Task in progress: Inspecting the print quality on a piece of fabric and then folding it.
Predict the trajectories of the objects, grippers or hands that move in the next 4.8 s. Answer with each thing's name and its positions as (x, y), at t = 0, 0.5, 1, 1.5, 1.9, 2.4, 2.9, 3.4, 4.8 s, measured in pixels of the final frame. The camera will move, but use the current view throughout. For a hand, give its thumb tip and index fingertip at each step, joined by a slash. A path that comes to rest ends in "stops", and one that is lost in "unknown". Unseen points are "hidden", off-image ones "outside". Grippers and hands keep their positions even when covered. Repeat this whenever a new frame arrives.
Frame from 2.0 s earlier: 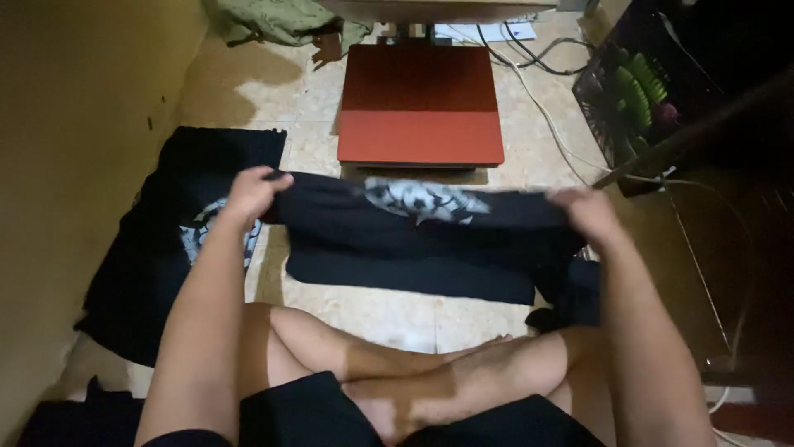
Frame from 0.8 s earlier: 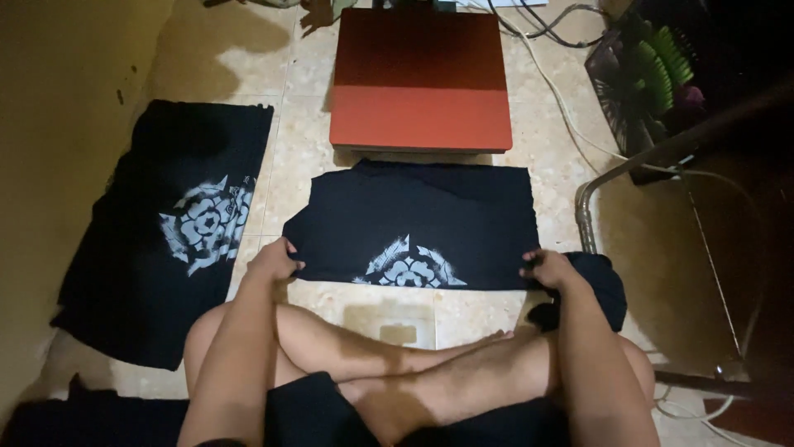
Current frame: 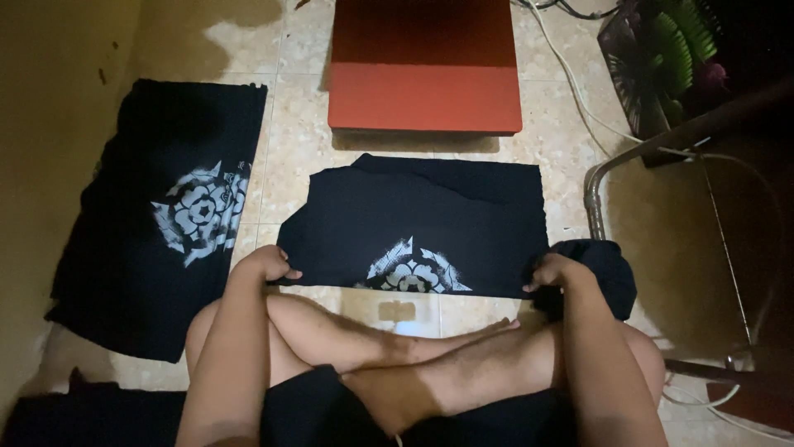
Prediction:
black fabric with white soccer ball print: (414, 228) (418, 201) (420, 175) (411, 156) (398, 166) (397, 224) (400, 220) stops
left hand: (302, 276)/(285, 266) (244, 175)/(242, 159) (207, 97)/(219, 108) (224, 106)/(201, 89) (210, 177)/(210, 169) (285, 252)/(270, 237) (287, 272)/(274, 259) (280, 270)/(275, 263) (314, 177)/(314, 178)
right hand: (525, 288)/(533, 274) (586, 197)/(592, 193) (635, 141)/(616, 133) (600, 162)/(602, 146) (592, 220)/(584, 199) (519, 259)/(527, 243) (523, 280)/(536, 271) (529, 289)/(545, 276) (483, 187)/(486, 173)

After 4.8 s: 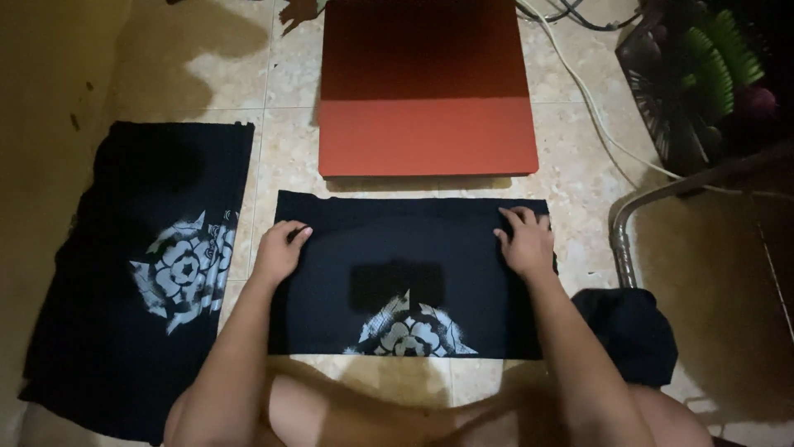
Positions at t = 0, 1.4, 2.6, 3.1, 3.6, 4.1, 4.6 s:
black fabric with white soccer ball print: (412, 276) (418, 269) (420, 258) (414, 270) stops
left hand: (309, 229)/(309, 228) (314, 201)/(297, 197) (375, 276)/(363, 244) (414, 310)/(404, 279) (405, 299)/(392, 265) (366, 280)/(342, 255) (344, 273)/(322, 252)
right hand: (499, 232)/(502, 214) (523, 202)/(530, 198) (495, 270)/(522, 250) (420, 297)/(436, 268) (461, 283)/(492, 258) (477, 271)/(504, 254) (497, 270)/(531, 260)

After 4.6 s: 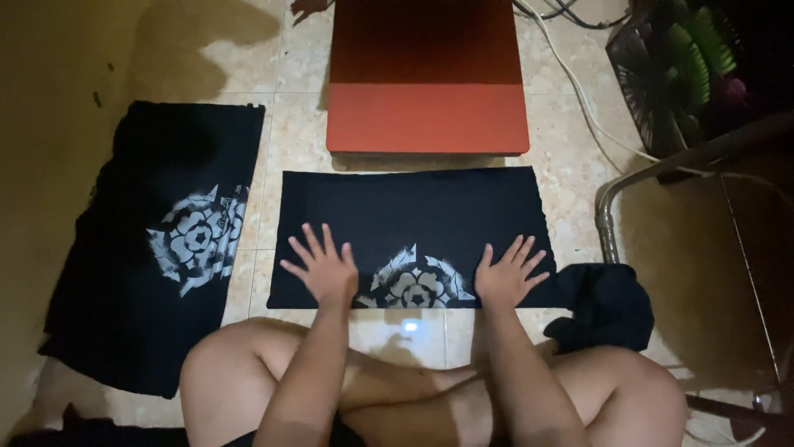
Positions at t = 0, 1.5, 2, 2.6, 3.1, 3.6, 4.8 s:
black fabric with white soccer ball print: (412, 240) (410, 260) (410, 260) (375, 255) (384, 305) (404, 293) (421, 309)
left hand: (346, 244)/(326, 225) (378, 300)/(382, 295) (357, 237)/(358, 231) (369, 254)/(388, 243) (381, 264)/(403, 264) (369, 269)/(403, 296) (378, 278)/(451, 278)
right hand: (488, 245)/(521, 237) (430, 306)/(427, 298) (452, 257)/(442, 248) (394, 324)/(358, 312) (446, 319)/(437, 308) (438, 395)/(429, 390) (449, 330)/(459, 283)

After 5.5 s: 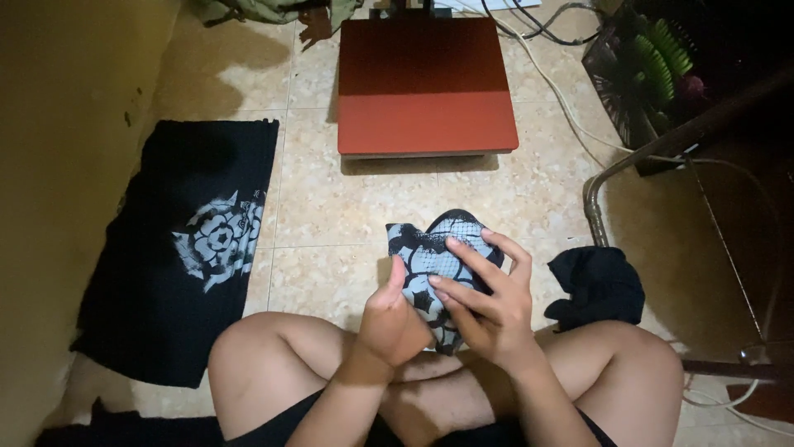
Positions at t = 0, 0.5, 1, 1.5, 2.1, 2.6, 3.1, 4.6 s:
black fabric with white soccer ball print: (434, 267) (435, 266) (434, 267) (436, 267) (436, 265) (428, 259) (415, 252) (417, 258)
left hand: (398, 257)/(438, 261) (395, 263)/(442, 255) (392, 260)/(447, 251) (394, 261)/(455, 258) (397, 259)/(444, 246) (387, 253)/(427, 254) (374, 238)/(423, 225) (393, 242)/(401, 224)
right hand: (444, 284)/(432, 283) (444, 289)/(432, 275) (448, 291)/(425, 288) (448, 293)/(421, 288) (450, 288)/(421, 278) (440, 277)/(417, 264) (426, 260)/(411, 235) (449, 247)/(449, 224)

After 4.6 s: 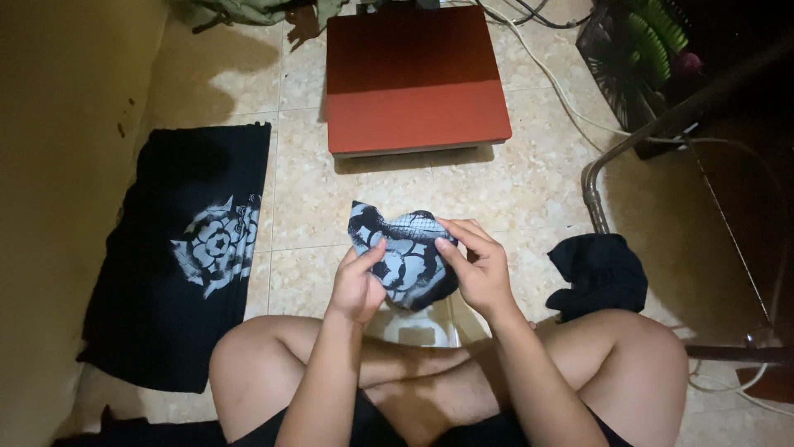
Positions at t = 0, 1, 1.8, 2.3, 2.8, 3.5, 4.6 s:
black fabric with white soccer ball print: (407, 256) (390, 198) (387, 237) (405, 204) (397, 210) (402, 213) (421, 231)
left hand: (383, 241)/(391, 222) (380, 199)/(400, 189) (353, 246)/(375, 234) (396, 202)/(364, 170) (364, 195)/(345, 168) (395, 213)/(368, 163) (408, 229)/(388, 172)
right hand: (438, 243)/(436, 220) (418, 214)/(408, 183) (430, 219)/(430, 206) (453, 191)/(447, 187) (445, 199)/(436, 178) (449, 212)/(444, 197) (469, 218)/(459, 203)

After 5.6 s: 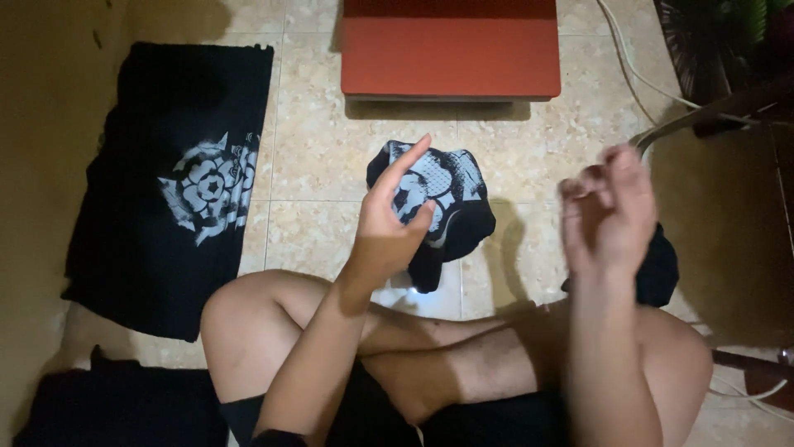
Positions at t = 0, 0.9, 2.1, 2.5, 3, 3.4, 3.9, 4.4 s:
black fabric with white soccer ball print: (437, 205) (448, 225) (454, 216) (463, 222) (465, 223) (482, 227) (449, 200) (431, 178)
left hand: (432, 199)/(428, 140) (423, 213)/(404, 135) (432, 211)/(424, 144) (434, 218)/(432, 150) (434, 221)/(429, 149) (472, 267)/(448, 161) (443, 209)/(402, 135) (439, 217)/(380, 130)
right hand: (617, 156)/(614, 155) (508, 200)/(489, 166) (498, 190)/(493, 176) (497, 202)/(501, 181) (511, 196)/(506, 181) (551, 162)/(539, 153) (461, 230)/(468, 174) (461, 218)/(464, 195)

